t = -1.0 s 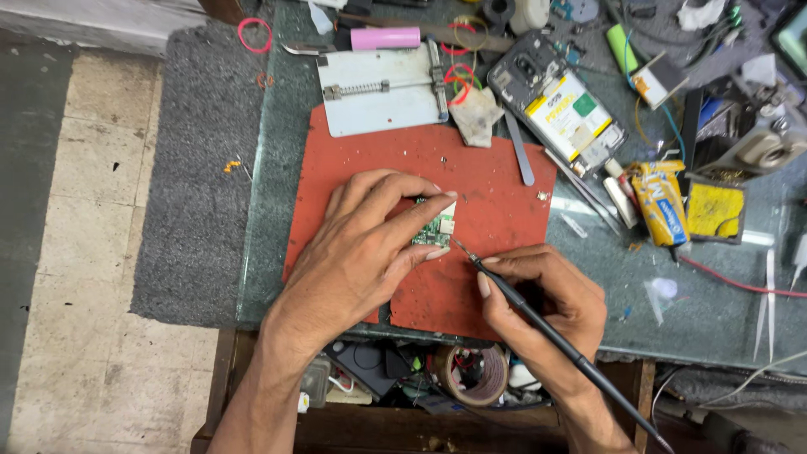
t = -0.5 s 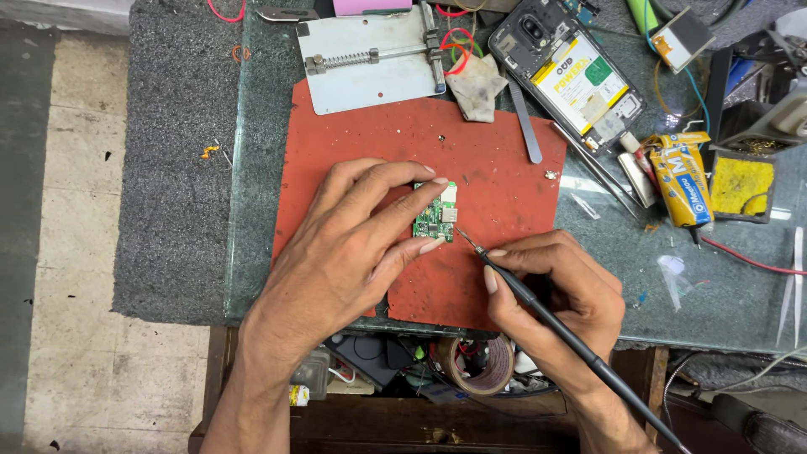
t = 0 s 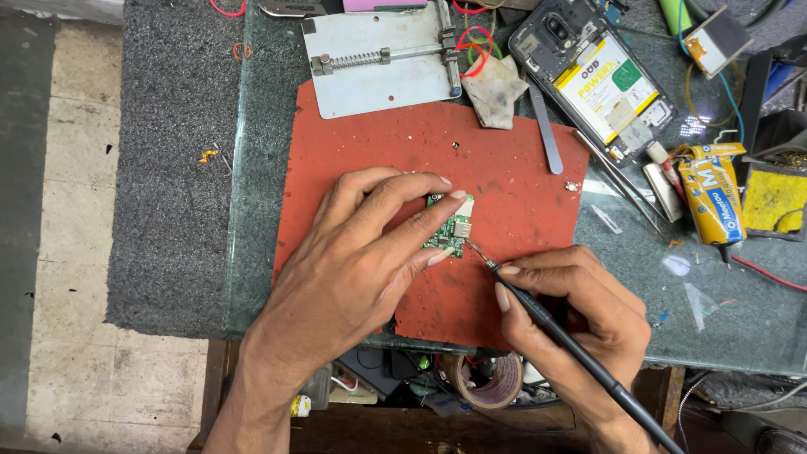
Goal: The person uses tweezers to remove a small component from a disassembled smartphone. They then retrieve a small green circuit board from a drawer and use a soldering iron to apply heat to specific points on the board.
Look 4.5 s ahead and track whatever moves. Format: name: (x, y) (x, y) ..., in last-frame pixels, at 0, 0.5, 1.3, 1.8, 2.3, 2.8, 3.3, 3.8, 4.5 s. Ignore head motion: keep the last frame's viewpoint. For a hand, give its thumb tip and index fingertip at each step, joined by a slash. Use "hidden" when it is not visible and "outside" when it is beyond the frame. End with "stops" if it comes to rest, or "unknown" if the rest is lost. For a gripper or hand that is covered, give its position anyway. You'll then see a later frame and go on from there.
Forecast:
black soldering iron: (571, 347) (568, 339) (586, 363) (586, 367) (586, 368) (583, 367) (586, 369) (583, 369) (604, 368)
left hand: (432, 266)/(458, 202) (434, 262)/(457, 195) (432, 268)/(459, 203) (430, 268)/(460, 207) (428, 269)/(460, 210) (431, 269)/(461, 211) (427, 268)/(461, 209) (431, 268)/(460, 209) (439, 273)/(459, 184)
right hand: (503, 295)/(513, 274) (502, 289)/(513, 270) (504, 297)/(509, 277) (502, 296)/(507, 276) (506, 301)/(507, 279) (502, 299)/(507, 279) (502, 299)/(507, 279) (500, 299)/(506, 279) (524, 292)/(535, 280)

